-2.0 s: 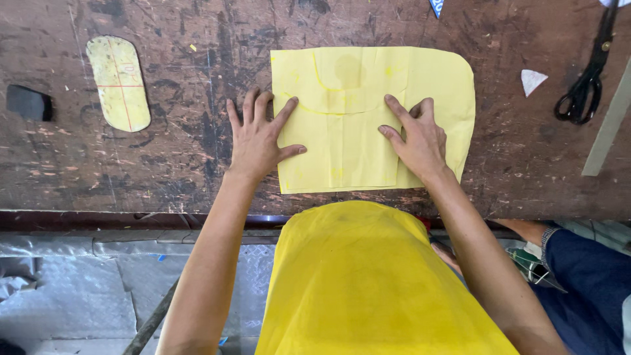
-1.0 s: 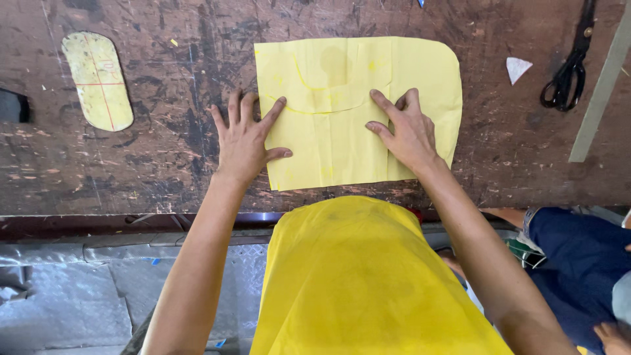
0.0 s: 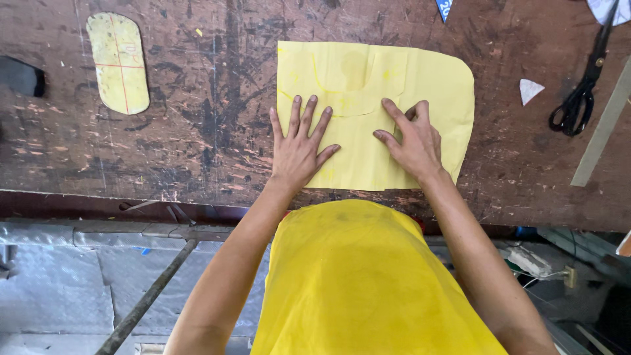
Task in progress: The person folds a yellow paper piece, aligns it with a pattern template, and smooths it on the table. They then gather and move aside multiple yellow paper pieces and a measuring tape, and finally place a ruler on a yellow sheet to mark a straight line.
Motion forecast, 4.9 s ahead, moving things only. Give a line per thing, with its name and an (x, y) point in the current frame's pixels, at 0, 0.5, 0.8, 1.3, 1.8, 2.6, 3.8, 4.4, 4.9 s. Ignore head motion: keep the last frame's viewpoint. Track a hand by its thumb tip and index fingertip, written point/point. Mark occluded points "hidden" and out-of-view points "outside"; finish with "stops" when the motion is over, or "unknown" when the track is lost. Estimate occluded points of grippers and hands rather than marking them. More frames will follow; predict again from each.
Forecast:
right hand: (375, 136)/(385, 101) (344, 113)/(336, 93) (334, 114)/(325, 95) (334, 112)/(324, 94) (367, 120)/(369, 95) (386, 120)/(393, 94) (391, 115)/(397, 95) stops

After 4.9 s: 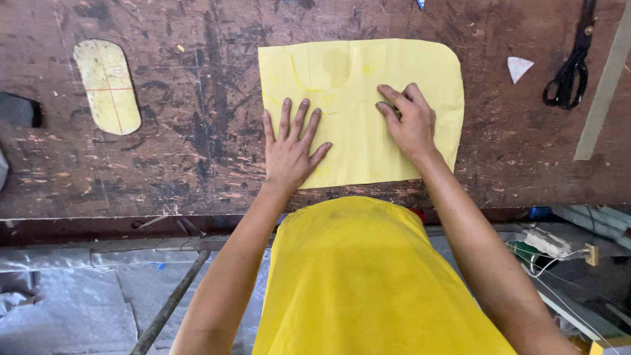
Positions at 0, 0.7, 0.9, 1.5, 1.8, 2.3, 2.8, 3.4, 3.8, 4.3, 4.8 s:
left hand: (329, 146)/(316, 110) (345, 153)/(341, 113) (344, 152)/(339, 113) (345, 153)/(340, 115) (346, 151)/(339, 112) (346, 156)/(339, 116) stops
right hand: (378, 106)/(381, 88) (378, 110)/(379, 90) (377, 108)/(379, 90) (376, 114)/(383, 89) (366, 162)/(371, 130) (367, 163)/(374, 132) (371, 173)/(379, 141) (371, 172)/(379, 138) (372, 166)/(382, 135) (365, 133)/(370, 99) (366, 137)/(369, 105)

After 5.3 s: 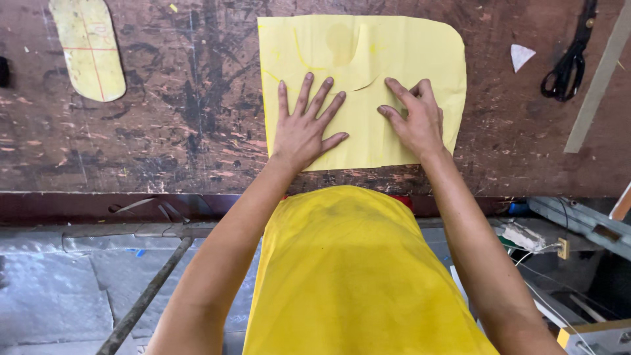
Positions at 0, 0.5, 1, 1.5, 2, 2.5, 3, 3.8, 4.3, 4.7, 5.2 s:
left hand: (347, 137)/(343, 93) (347, 137)/(338, 89) (347, 136)/(337, 88) (346, 136)/(337, 87) (343, 154)/(348, 91) (343, 155)/(348, 89) (344, 153)/(347, 89) (323, 144)/(308, 92) (293, 169)/(296, 102) (293, 169)/(294, 104) (346, 146)/(342, 101)
right hand: (379, 113)/(390, 81) (377, 109)/(390, 77) (366, 112)/(376, 77) (370, 110)/(381, 76) stops

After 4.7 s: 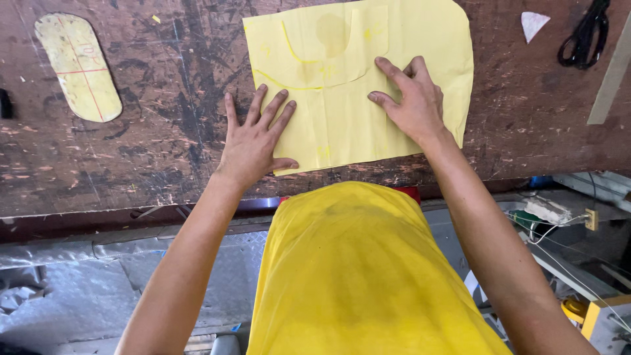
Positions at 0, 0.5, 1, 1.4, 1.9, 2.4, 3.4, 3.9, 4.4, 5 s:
left hand: (296, 170)/(291, 104) (348, 142)/(340, 94) (347, 142)/(339, 96) (348, 140)/(341, 93) (347, 143)/(343, 96) (349, 141)/(344, 94) (347, 142)/(342, 96) (347, 142)/(342, 95) (351, 139)/(345, 83) (344, 143)/(353, 78)
right hand: (370, 99)/(379, 61) (370, 99)/(379, 60) (402, 113)/(419, 78) (442, 127)/(473, 99) (441, 136)/(471, 111) (377, 156)/(388, 126) (368, 162)/(376, 127) (364, 115)/(373, 76) (364, 109)/(383, 65) (365, 108)/(380, 67)

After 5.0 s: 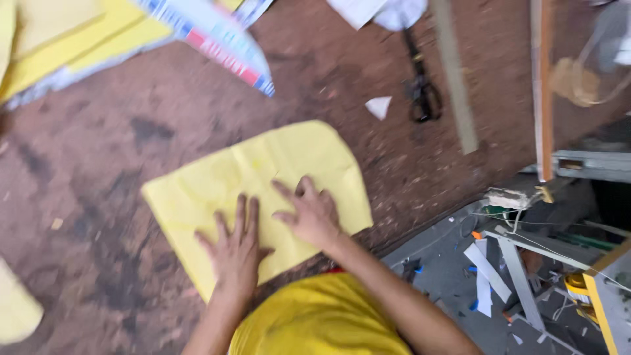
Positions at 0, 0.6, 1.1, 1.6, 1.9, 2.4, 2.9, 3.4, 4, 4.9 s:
left hand: (272, 249)/(256, 196) (274, 245)/(259, 195) (271, 247)/(257, 195) (271, 246)/(256, 193) (270, 245)/(257, 193) (270, 246)/(257, 193) (270, 245)/(257, 191) (272, 246)/(260, 189) (272, 210)/(263, 170) (271, 209)/(266, 149)
right hand: (275, 217)/(275, 180) (489, 18)/(493, 15) unknown

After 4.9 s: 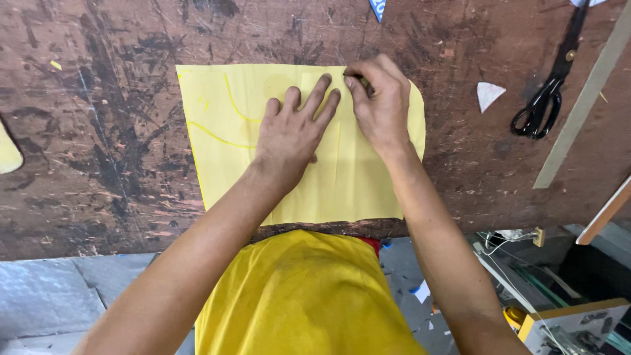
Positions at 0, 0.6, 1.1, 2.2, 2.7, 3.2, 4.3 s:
left hand: (306, 161)/(333, 91) (308, 159)/(334, 89) (307, 162)/(334, 92) (307, 157)/(334, 90) (305, 160)/(329, 91) (310, 155)/(317, 104) (266, 140)/(249, 110)
right hand: (349, 78)/(349, 70) (349, 72)/(348, 62) (355, 74)/(355, 64) (351, 77)/(348, 71) (344, 107)/(342, 78) (326, 125)/(335, 90) (207, 70)/(198, 58)

